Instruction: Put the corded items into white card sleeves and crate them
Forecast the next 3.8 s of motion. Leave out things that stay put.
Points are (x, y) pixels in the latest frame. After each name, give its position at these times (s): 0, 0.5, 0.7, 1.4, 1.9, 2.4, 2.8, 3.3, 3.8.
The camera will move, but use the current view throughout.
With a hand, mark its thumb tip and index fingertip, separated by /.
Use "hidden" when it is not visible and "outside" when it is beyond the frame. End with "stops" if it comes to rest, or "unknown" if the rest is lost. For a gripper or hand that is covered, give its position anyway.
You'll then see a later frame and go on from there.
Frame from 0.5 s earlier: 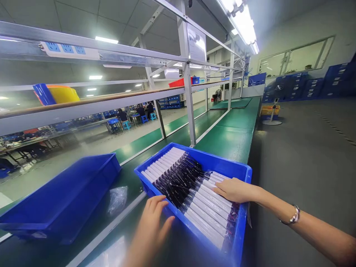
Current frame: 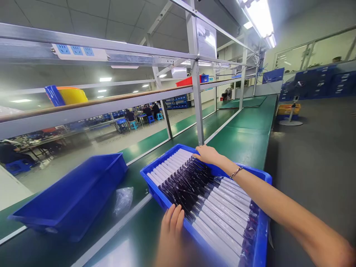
left hand: (189, 241)/(184, 212) (182, 222)/(182, 211) (159, 200)/(157, 186) (163, 173)/(166, 174) (170, 168)/(172, 165) (178, 164)/(177, 164) (184, 159)/(183, 156) (189, 157)/(188, 153) (201, 231)/(207, 231)

